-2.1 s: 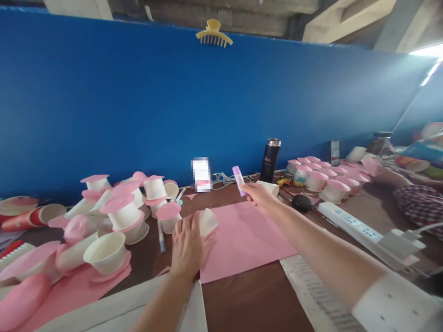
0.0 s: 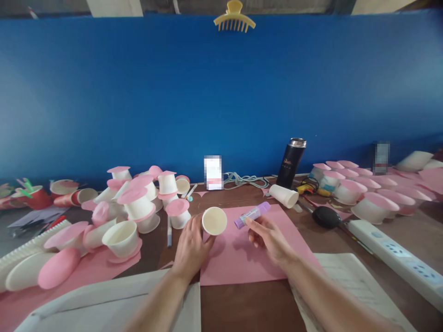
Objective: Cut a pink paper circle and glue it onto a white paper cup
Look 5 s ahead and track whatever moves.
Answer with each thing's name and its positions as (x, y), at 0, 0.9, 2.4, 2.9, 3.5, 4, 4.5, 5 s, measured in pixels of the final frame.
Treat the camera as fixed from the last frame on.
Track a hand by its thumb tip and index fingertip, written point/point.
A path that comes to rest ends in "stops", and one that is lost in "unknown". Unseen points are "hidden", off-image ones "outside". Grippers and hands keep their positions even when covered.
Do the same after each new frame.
white paper cup: (213, 224) (210, 222) (214, 201) (216, 208) (209, 205) stops
purple glue stick: (252, 215) (253, 229) (255, 215) (252, 215) (251, 215) (254, 215) (251, 214) (248, 217)
left hand: (213, 230)/(207, 215) (213, 230)/(202, 218) (219, 211)/(206, 197) (218, 216)/(208, 203) (214, 213)/(203, 204) (215, 213)/(201, 201) (213, 210)/(200, 209) (214, 213)/(201, 206)
right hand: (247, 218)/(246, 224) (246, 234)/(239, 222) (250, 218)/(242, 212) (248, 216)/(240, 211) (249, 215)/(243, 222) (253, 210)/(249, 220) (250, 212)/(246, 221) (247, 214)/(245, 225)

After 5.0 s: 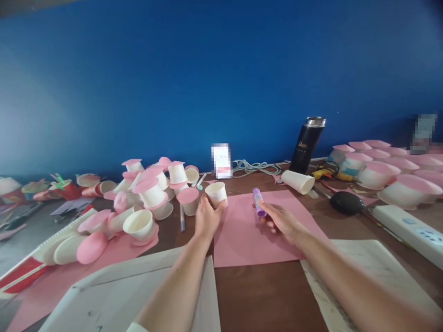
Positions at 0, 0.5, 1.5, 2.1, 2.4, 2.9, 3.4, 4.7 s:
white paper cup: (217, 195) (227, 189) (207, 179) stops
purple glue stick: (259, 203) (240, 193) (216, 185) stops
pink paper sheet: (262, 229) (262, 229) (262, 229) (262, 229) (263, 228) (257, 226) (261, 225) (240, 205)
left hand: (224, 199)/(211, 193) (220, 200)/(209, 189) (205, 207)/(205, 204) (220, 228)/(214, 223) (221, 228)/(214, 223) (267, 279)/(263, 237) (272, 272)/(266, 228) (237, 214)/(237, 225)
right hand: (258, 200)/(256, 211) (257, 203)/(255, 198) (261, 207)/(256, 209) (246, 237)/(252, 209) (253, 234)/(266, 212) (279, 206)/(278, 191) (294, 199)/(299, 187) (279, 205)/(274, 203)

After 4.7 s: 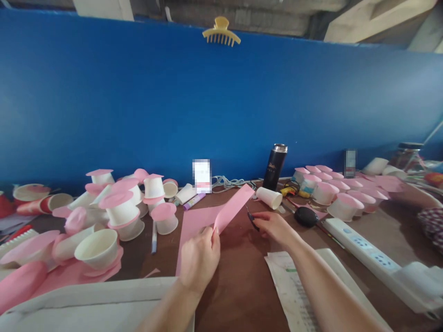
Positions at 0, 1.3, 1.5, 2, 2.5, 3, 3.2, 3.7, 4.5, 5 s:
pink paper sheet: (216, 221) (224, 209) (229, 214) (252, 199) (220, 201) (193, 203) (193, 204) (193, 206) stops
black-handled scissors: (251, 219) (242, 230) (248, 223) (271, 212) (252, 217) (228, 243) (227, 239) (228, 238) stops
left hand: (214, 231)/(213, 243) (220, 228)/(226, 213) (212, 221)/(214, 210) (209, 217)/(225, 240) (201, 216)/(200, 206) (192, 212)/(193, 205) (193, 212)/(193, 202) (194, 212)/(192, 202) (197, 213)/(194, 203) (197, 214)/(195, 205)
right hand: (252, 221)/(248, 220) (233, 225)/(233, 218) (238, 219)/(242, 215) (259, 207)/(263, 206) (247, 211)/(243, 213) (218, 251)/(215, 243) (217, 244)/(215, 241) (218, 242)/(216, 239) (220, 239)/(217, 237) (220, 240)/(218, 241)

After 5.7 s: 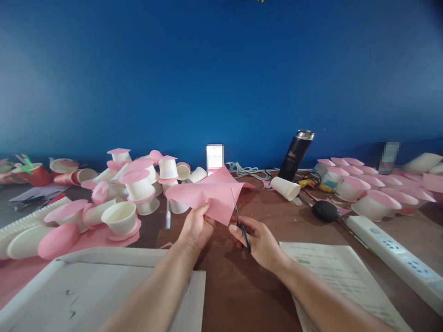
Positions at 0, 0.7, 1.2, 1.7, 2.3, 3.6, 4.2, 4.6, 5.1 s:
left hand: (208, 199)/(208, 192) (208, 198)/(207, 192) (208, 198)/(207, 192) (215, 200)/(211, 192) (222, 204)/(218, 194) (218, 202)/(216, 194) stops
right hand: (230, 228)/(227, 228) (230, 228)/(227, 223) (230, 228)/(226, 224) (228, 232)/(225, 225) (231, 226)/(228, 228) (230, 228)/(227, 227) (231, 230)/(227, 228) (230, 232)/(227, 230) (229, 233)/(230, 237)

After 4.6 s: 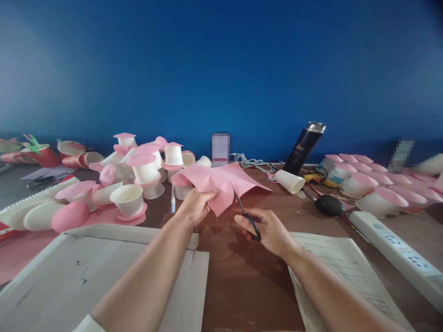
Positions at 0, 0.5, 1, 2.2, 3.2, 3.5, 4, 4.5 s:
pink paper sheet: (221, 184) (223, 183) (224, 184) (226, 186) (226, 185) (226, 187) (228, 189) (231, 192)
right hand: (236, 217)/(232, 216) (235, 217)/(235, 222) (233, 219)/(230, 218) (234, 220)/(230, 221) (234, 223)/(231, 224) (232, 226)/(229, 226) (232, 227)/(229, 226) (233, 228)/(231, 229)

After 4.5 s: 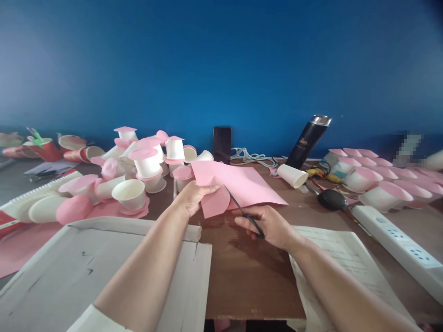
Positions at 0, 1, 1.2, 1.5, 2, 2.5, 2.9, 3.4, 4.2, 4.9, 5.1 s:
pink paper sheet: (233, 185) (236, 189) (235, 188) (233, 185) (232, 183) (233, 185) (232, 185) (232, 186) (239, 175) (240, 180) (241, 184)
left hand: (222, 185)/(221, 179) (222, 189)/(221, 182) (222, 189)/(222, 180) (223, 188)/(222, 179) (225, 188)/(223, 178) (222, 187)/(221, 176) (221, 187)/(221, 178) (221, 187)/(221, 178) (228, 187)/(226, 181) (227, 192)/(227, 186) (226, 195)/(226, 189)
right hand: (236, 221)/(233, 223) (236, 223)/(238, 230) (235, 223)/(237, 228) (234, 222)/(237, 227) (235, 223)/(237, 212) (236, 223)/(237, 223) (237, 221)/(236, 222) (238, 221)/(236, 221) (235, 216)/(239, 212) (235, 220)/(234, 215) (235, 221)/(232, 208)

